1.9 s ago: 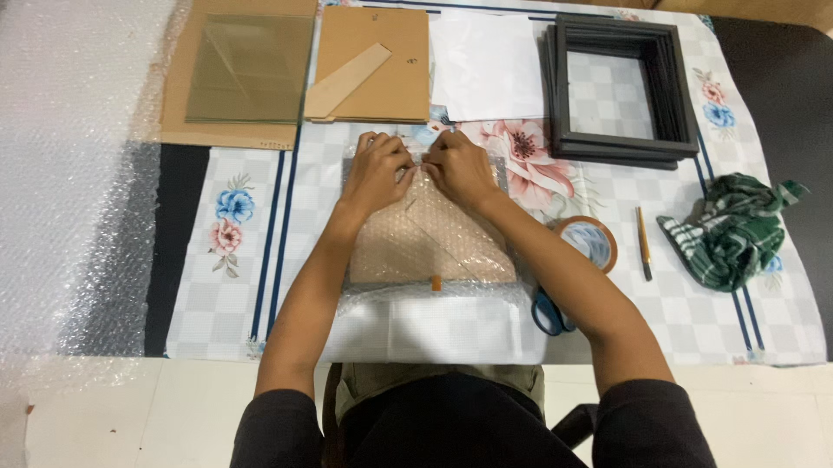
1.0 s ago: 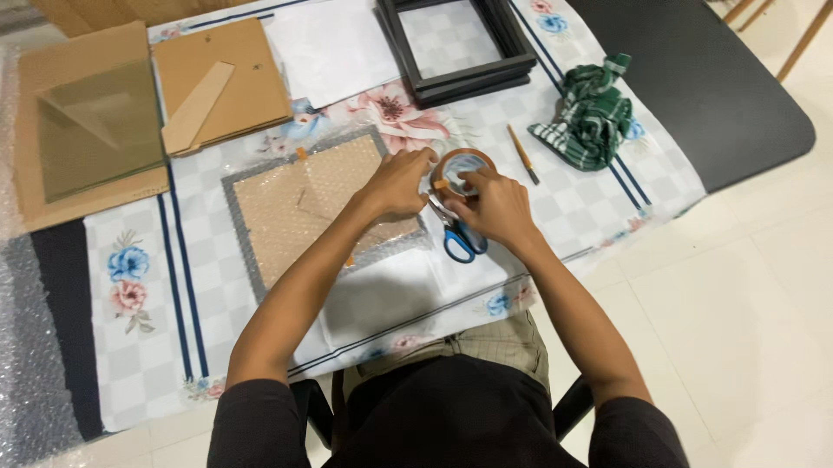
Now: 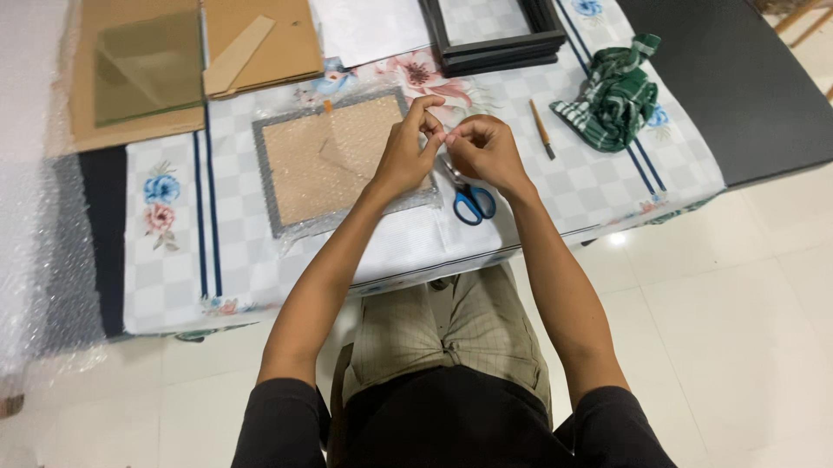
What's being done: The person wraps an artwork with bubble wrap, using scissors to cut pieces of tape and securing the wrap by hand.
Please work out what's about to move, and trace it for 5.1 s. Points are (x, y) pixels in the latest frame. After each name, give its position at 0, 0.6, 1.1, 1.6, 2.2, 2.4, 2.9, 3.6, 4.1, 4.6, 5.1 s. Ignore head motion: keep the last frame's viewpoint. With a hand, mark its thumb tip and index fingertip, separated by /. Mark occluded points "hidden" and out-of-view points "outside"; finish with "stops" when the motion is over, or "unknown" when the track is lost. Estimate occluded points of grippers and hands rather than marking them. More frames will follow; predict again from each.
small piece of brown tape: (444, 135) (400, 188) (422, 183) (406, 176) (402, 176) (403, 180) (398, 195) (398, 195) (399, 195) (409, 186) (406, 183)
left hand: (441, 136)/(445, 99) (347, 208)/(337, 184) (278, 239)/(280, 231) (358, 209)/(350, 188) (400, 212)/(395, 211) (401, 205)/(395, 206) (399, 202)/(394, 205) (398, 199)/(396, 202) (402, 207)/(395, 205) (404, 207)/(395, 199) (404, 207)/(402, 199)
right hand: (449, 136)/(447, 131) (402, 205)/(398, 188) (430, 195)/(422, 181) (407, 197)/(403, 177) (408, 207)/(398, 178) (412, 204)/(402, 178) (407, 206)/(411, 201) (408, 204)/(412, 200) (405, 199)/(405, 200) (409, 197)/(409, 184) (414, 179)/(405, 176)

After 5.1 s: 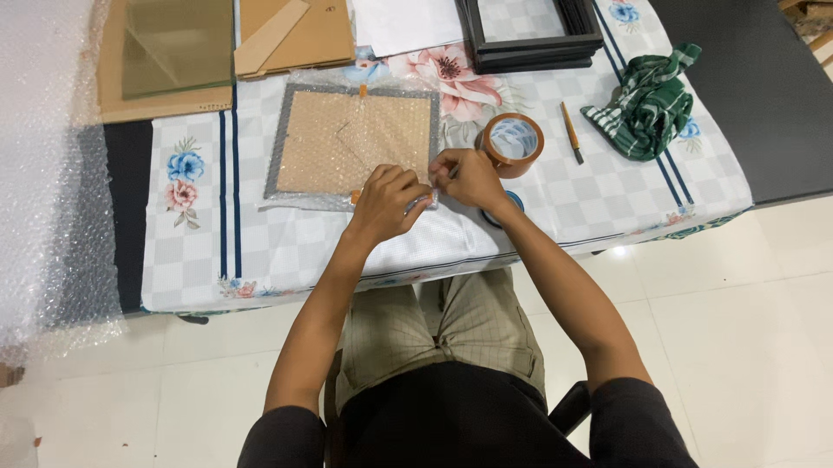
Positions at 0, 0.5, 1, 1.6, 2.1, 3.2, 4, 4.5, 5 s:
roll of brown tape: (510, 144) (513, 145) (526, 137) (556, 146) (555, 137) (554, 127) stops
left hand: (430, 202)/(428, 193) (456, 197)/(445, 190) (528, 169)/(511, 99) (552, 179)/(552, 114) (547, 159)/(554, 118) (548, 151)/(550, 138) (538, 148)/(545, 127) (539, 129)/(544, 126) (543, 119)/(541, 124)
right hand: (441, 175)/(432, 170) (506, 164)/(516, 143) (532, 162)/(530, 154) (567, 152)/(575, 116) (566, 154)/(566, 139) (552, 148)/(548, 133) (548, 127)/(553, 130) (554, 122)/(557, 121) (556, 128)/(560, 116)

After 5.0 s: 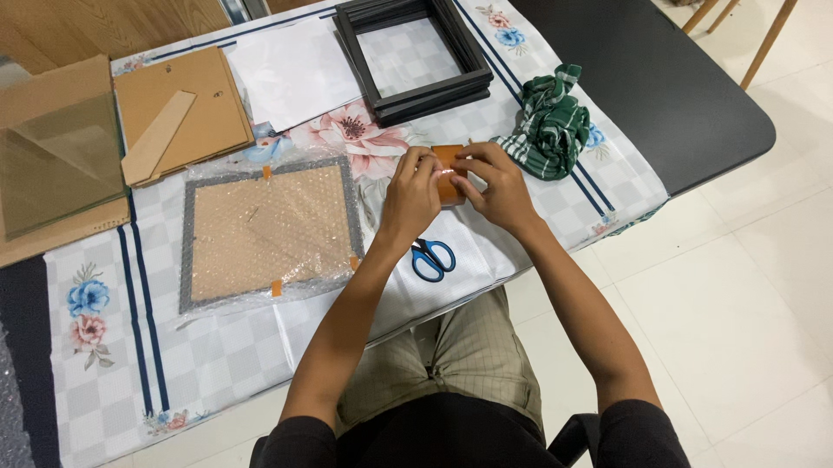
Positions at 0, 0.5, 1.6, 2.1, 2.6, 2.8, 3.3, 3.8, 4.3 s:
left hand: (439, 169)/(439, 174) (437, 172)/(440, 173) (437, 175)/(440, 177) (435, 175)/(438, 177) (436, 177)/(439, 179) (436, 177)/(438, 179) (432, 176)/(436, 178) (426, 177)/(432, 177) (422, 174)/(427, 174)
right hand: (453, 175)/(454, 164) (462, 179)/(465, 164) (463, 182)/(462, 171) (461, 181)/(462, 173) (461, 182)/(462, 175) (460, 183)/(458, 177) (463, 179)/(464, 178) (461, 175)/(464, 176) (456, 175)/(457, 166)

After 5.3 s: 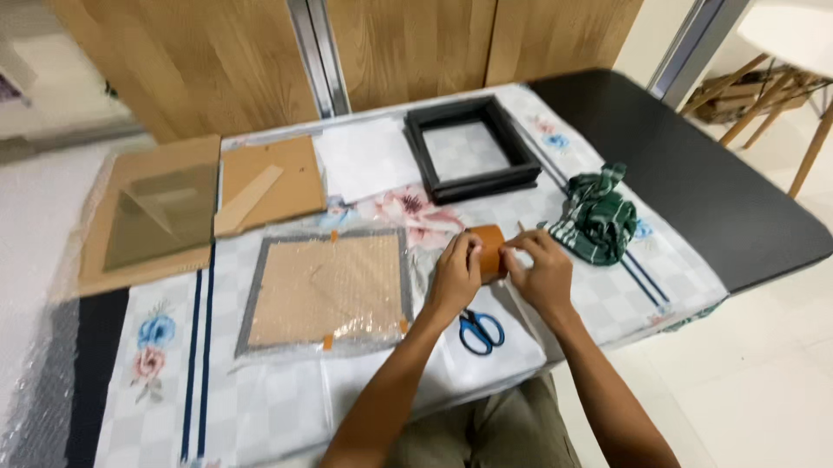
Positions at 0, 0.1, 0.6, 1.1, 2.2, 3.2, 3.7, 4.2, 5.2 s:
left hand: (478, 240)/(481, 241) (478, 246)/(480, 247) (476, 246)/(475, 249) (476, 251)/(474, 252) (481, 251)/(485, 244) (480, 249)/(481, 250) (483, 250)/(483, 250) (490, 252)/(487, 247) (495, 270)/(493, 240)

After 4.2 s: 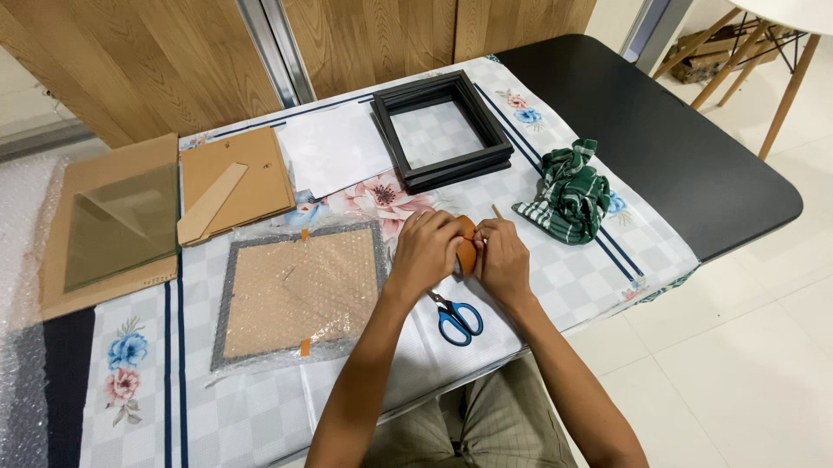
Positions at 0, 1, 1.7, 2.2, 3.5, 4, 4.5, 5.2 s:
roll of brown tape: (465, 246) (462, 246) (468, 251) (470, 251) (468, 250) (469, 249) (468, 250) (439, 252)
left hand: (464, 237)/(460, 231) (469, 256)/(464, 225) (475, 255)/(468, 231) (465, 247)/(470, 226) (480, 253)/(471, 229) (479, 249)/(471, 229) (475, 243)/(472, 232) (437, 226)/(436, 228)
right hand: (477, 235)/(478, 242) (475, 233)/(472, 238) (482, 238)/(481, 242) (483, 231)/(481, 233) (482, 229)/(481, 230) (484, 228)/(483, 229) (483, 228)/(478, 229) (451, 283)/(461, 278)

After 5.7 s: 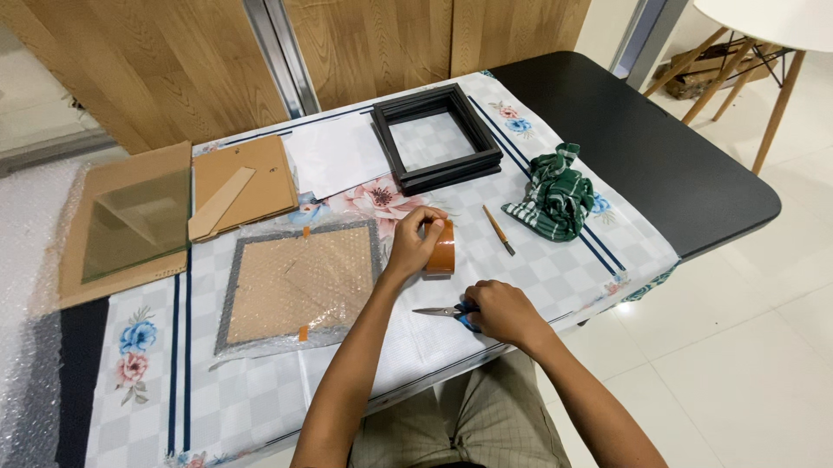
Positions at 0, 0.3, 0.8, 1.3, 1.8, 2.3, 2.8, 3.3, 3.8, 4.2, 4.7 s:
blue-handled scissors: (456, 311) (484, 305) (518, 253) (487, 239) (476, 240) (479, 238) (460, 246) (440, 239) (409, 239) (364, 282) (368, 275)
wider strip of brown tape: hidden hidden hidden (443, 228) (444, 230) (444, 227) (428, 215) (392, 212) (335, 242) (325, 244) (336, 245)
left hand: (441, 221)/(441, 224) (441, 219)/(442, 224) (442, 222)/(444, 227) (431, 226)/(444, 230) (436, 222)/(446, 231) (432, 220)/(446, 226) (425, 223)/(428, 211) (388, 223)/(386, 213) (332, 251)/(333, 244) (322, 252)/(324, 244) (335, 254)/(335, 247)
right hand: (471, 318)/(470, 303) (504, 315)/(498, 301) (529, 274)/(528, 251) (500, 255)/(496, 230) (498, 255)/(491, 235) (501, 251)/(498, 236) (447, 260)/(455, 254) (447, 256)/(454, 241) (416, 259)/(421, 247) (363, 294)/(362, 293) (373, 293)/(372, 277)

